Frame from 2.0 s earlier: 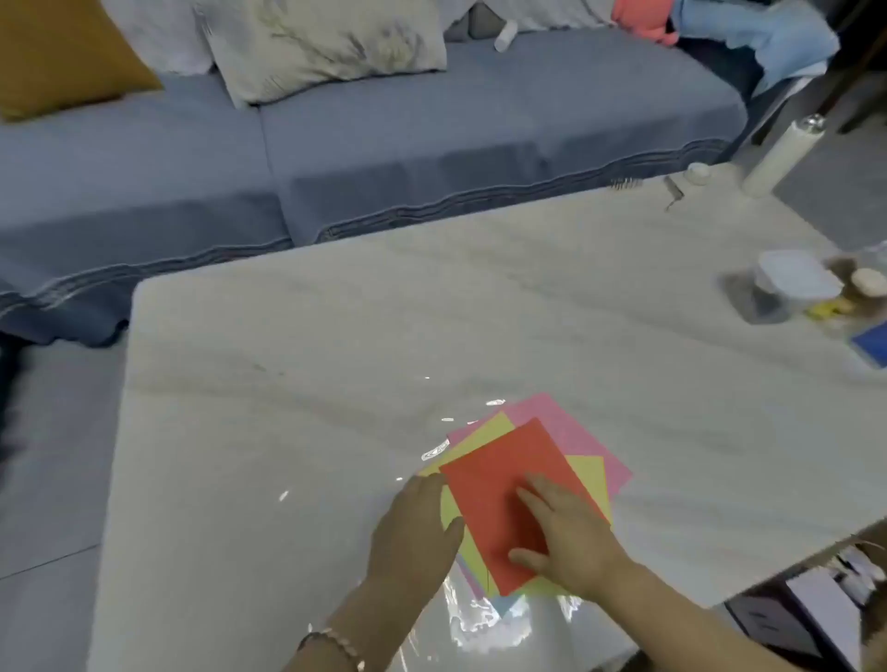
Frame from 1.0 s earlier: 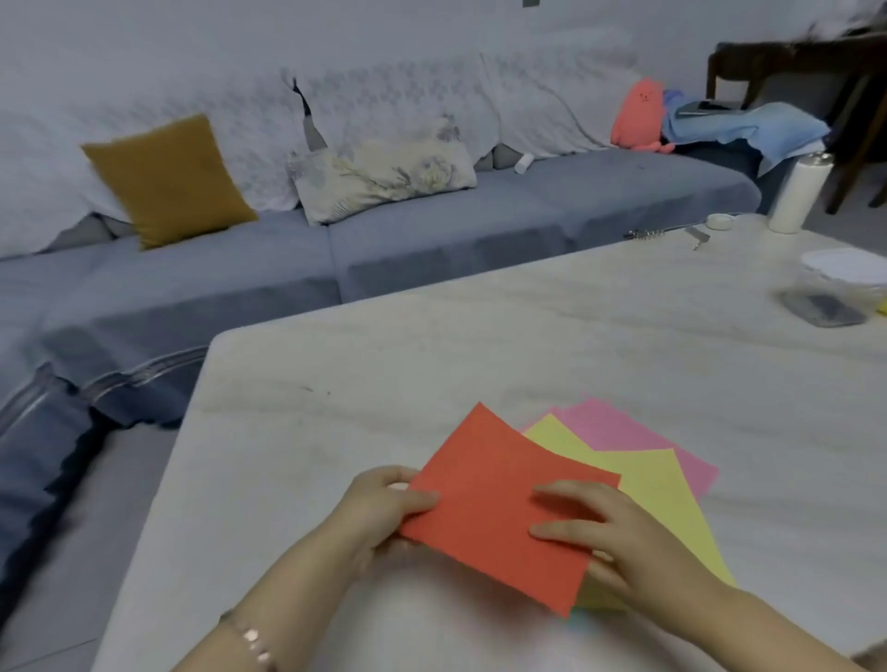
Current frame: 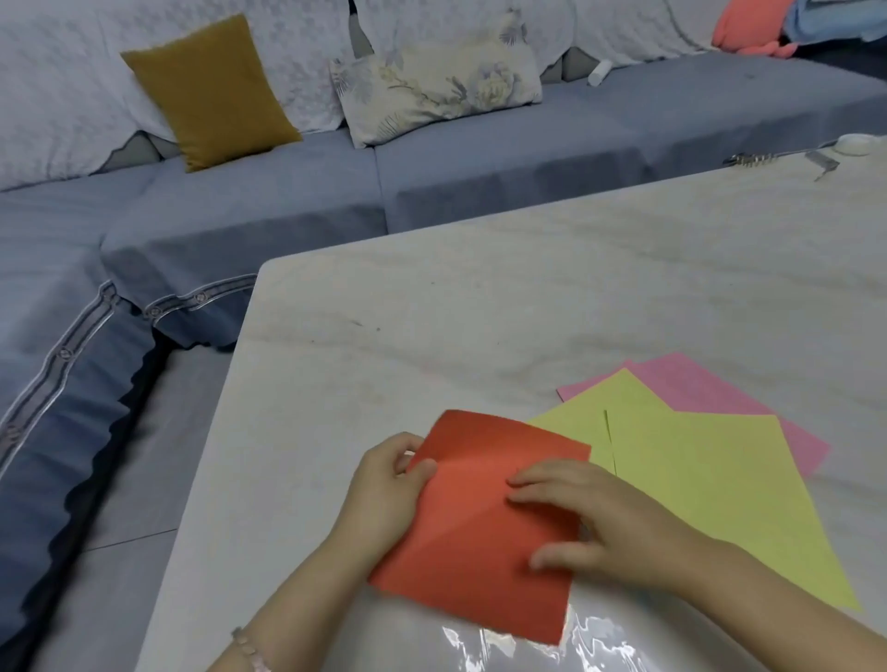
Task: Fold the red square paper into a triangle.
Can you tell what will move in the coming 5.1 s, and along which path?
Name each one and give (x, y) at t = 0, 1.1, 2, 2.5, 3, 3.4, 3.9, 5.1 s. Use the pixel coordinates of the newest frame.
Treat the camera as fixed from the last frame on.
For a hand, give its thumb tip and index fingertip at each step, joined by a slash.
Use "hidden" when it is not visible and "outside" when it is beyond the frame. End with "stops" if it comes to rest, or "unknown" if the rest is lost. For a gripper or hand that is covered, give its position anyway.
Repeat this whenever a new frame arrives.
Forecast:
red square paper: (482, 520) (526, 505) (517, 532) (504, 526) (452, 510) (438, 506) (441, 517) (422, 531)
left hand: (430, 462)/(440, 465) (494, 453)/(493, 422) (489, 451)/(510, 423) (485, 449)/(504, 430) (434, 454)/(443, 432) (424, 460)/(431, 439) (442, 550)/(467, 521) (415, 605)/(444, 562)
right hand: (527, 564)/(496, 495) (519, 451)/(531, 460) (517, 441)/(518, 422) (514, 443)/(507, 428) (446, 433)/(441, 437) (442, 441)/(438, 451) (443, 443)/(439, 453) (487, 583)/(485, 572)

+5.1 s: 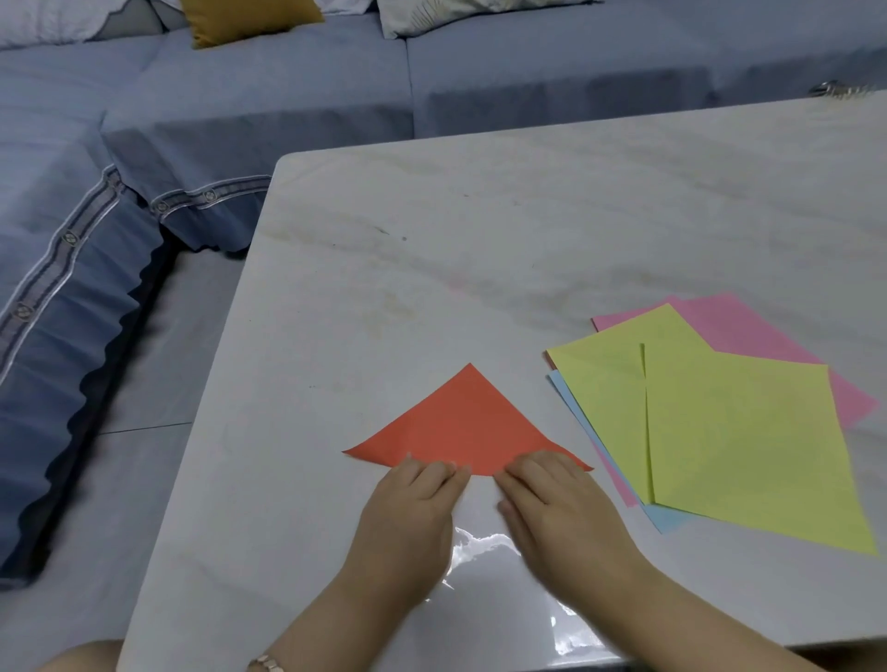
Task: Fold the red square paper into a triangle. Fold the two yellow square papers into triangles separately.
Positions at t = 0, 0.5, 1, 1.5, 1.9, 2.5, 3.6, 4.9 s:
red square paper: (468, 427) (474, 430) (469, 431) (472, 435) (487, 429) (408, 347) stops
yellow square paper: (746, 441) (746, 441) (746, 441) (746, 441) (746, 441) (749, 425) (524, 423) (518, 422)
left hand: (434, 505)/(463, 470) (441, 503)/(465, 470) (380, 511)/(404, 468) (337, 467)/(342, 457) (424, 430)/(402, 432) (485, 400)/(490, 366) (452, 410)/(477, 406) (503, 354)/(507, 389)
right hand: (507, 492)/(503, 483) (614, 510)/(604, 506) (520, 488)/(510, 483) (522, 502)/(515, 488) (552, 481)/(536, 470) (669, 482)/(681, 455) (642, 439)/(623, 434) (526, 377)/(548, 386)

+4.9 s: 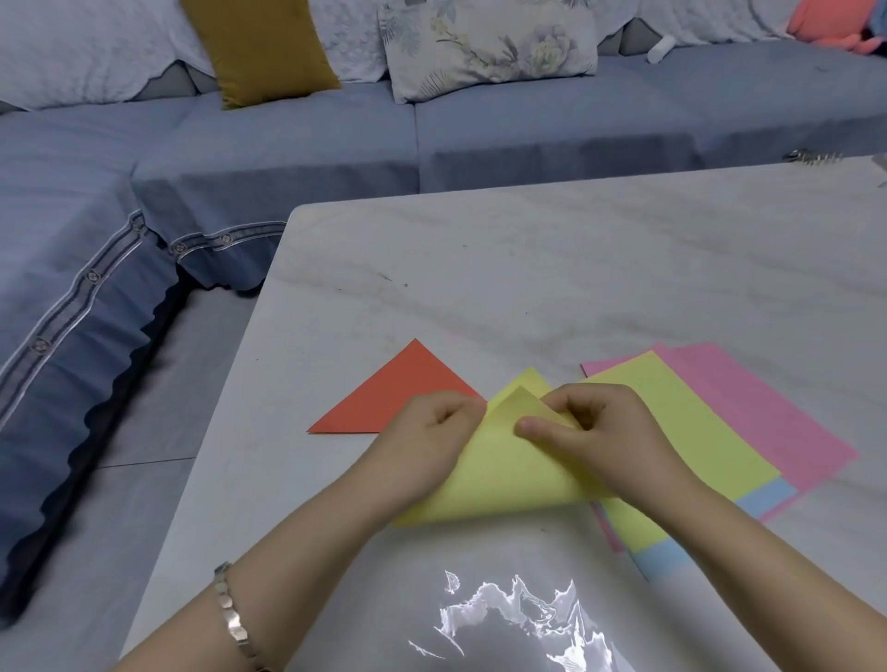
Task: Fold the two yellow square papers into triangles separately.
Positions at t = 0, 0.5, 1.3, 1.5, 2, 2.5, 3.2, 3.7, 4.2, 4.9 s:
yellow square paper: (506, 464) (526, 464) (533, 481) (535, 481) (535, 485) (507, 464) (479, 469) (469, 480) (474, 482) (490, 478)
left hand: (490, 399)/(493, 432) (508, 416)/(517, 393) (508, 418)/(525, 392) (507, 419)/(524, 396) (508, 420)/(524, 399) (473, 423)/(478, 403) (512, 563)/(509, 497) (428, 535)/(420, 525) (428, 492)/(423, 468) (453, 492)/(444, 473)
right hand: (512, 420)/(531, 430) (532, 409)/(545, 387) (533, 418)/(537, 397) (536, 416)/(539, 398) (535, 412)/(533, 402) (485, 404)/(479, 414) (492, 406)/(487, 420) (491, 410)/(490, 428) (489, 412)/(486, 428) (543, 548)/(541, 533)

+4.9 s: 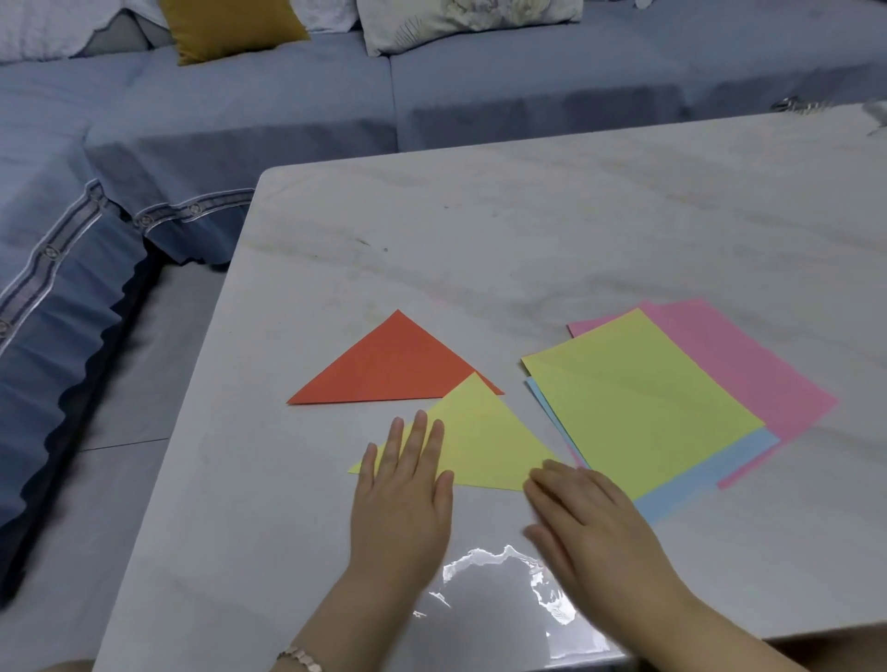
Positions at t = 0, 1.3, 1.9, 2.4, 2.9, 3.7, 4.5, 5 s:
yellow square paper: (477, 441) (422, 360) (372, 356) stops
yellow square paper: (638, 399) (637, 387) (625, 388) (516, 369) (487, 424) (519, 435) (531, 432) (531, 434)
left hand: (439, 457)/(431, 439) (429, 372)/(412, 321) (529, 360)/(531, 364) (436, 381)/(442, 375) (458, 368)/(458, 387) (491, 387)/(500, 371) (504, 378)/(524, 370) (503, 374)/(521, 356)
right hand: (530, 507)/(529, 493) (601, 482)/(618, 458) (585, 480)/(602, 438) (573, 421)/(545, 408) (525, 477)/(519, 469) (523, 377)/(533, 358) (533, 373)/(540, 357) (532, 372)/(534, 356)

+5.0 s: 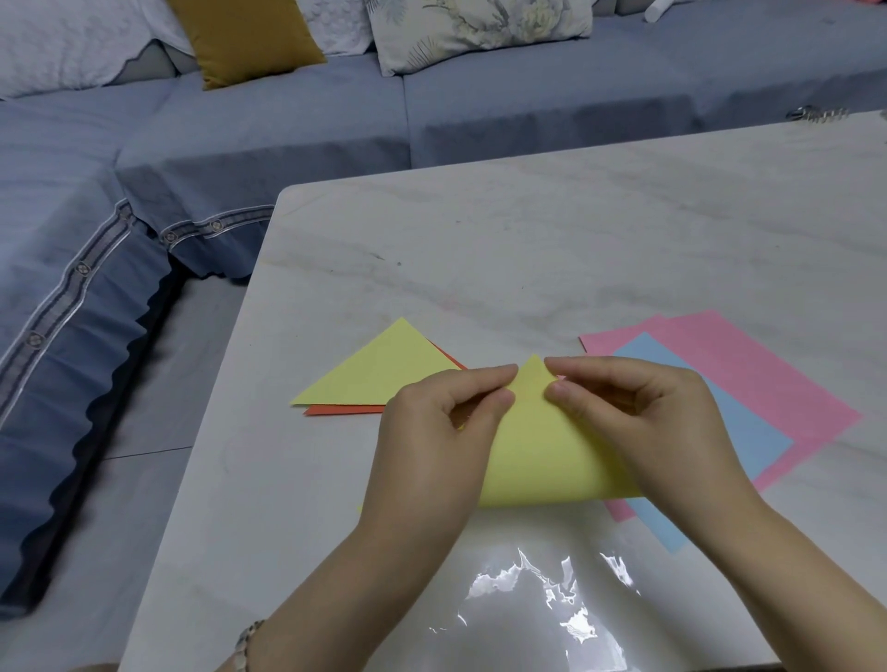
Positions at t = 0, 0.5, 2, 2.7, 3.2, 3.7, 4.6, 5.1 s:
yellow square paper: (541, 448) (536, 449) (484, 452) (450, 454) (468, 453) (463, 455) (463, 457) (491, 433)
left hand: (513, 388)/(531, 371) (510, 393)/(528, 374) (472, 477)/(475, 461) (479, 539)/(471, 478) (480, 537)/(453, 475) (500, 544)/(490, 482) (393, 462)/(356, 432) (415, 434)/(399, 445)
right hand: (542, 386)/(544, 371) (540, 389)/(534, 380) (458, 399)/(460, 401) (472, 420)/(467, 411) (504, 521)/(501, 505) (558, 516)/(554, 489) (526, 529)/(524, 509) (592, 509)/(582, 505)

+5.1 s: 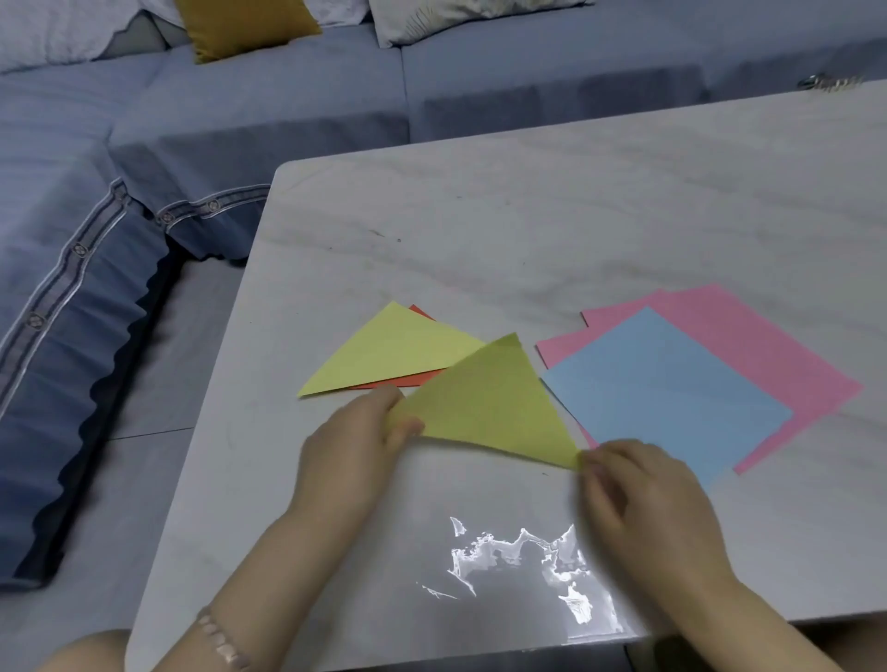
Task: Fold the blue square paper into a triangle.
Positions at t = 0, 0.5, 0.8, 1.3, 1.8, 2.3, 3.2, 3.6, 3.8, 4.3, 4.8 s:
yellow square paper: (492, 405) (395, 353) (408, 351) stops
blue square paper: (663, 394) (670, 380) (680, 381) (685, 381) (516, 426) (527, 434) (547, 449) (549, 454) (550, 460) (556, 468) (536, 448)
left hand: (417, 406)/(401, 418) (486, 366)/(462, 323) (583, 378)/(551, 346) (572, 383)/(569, 383) (448, 442)/(450, 427) (506, 391)/(518, 405) (519, 392)/(531, 369) (520, 396)/(533, 373) (521, 400)/(532, 371) (524, 408)/(535, 384) (499, 384)/(504, 360)
right hand: (592, 479)/(582, 475) (575, 429)/(601, 395) (574, 441)/(599, 381) (580, 449)/(602, 382) (566, 459)/(539, 470) (549, 391)/(554, 403) (550, 395)/(556, 377) (551, 392)/(551, 380) (553, 397)/(553, 384) (558, 405)/(554, 394) (507, 375)/(508, 382)

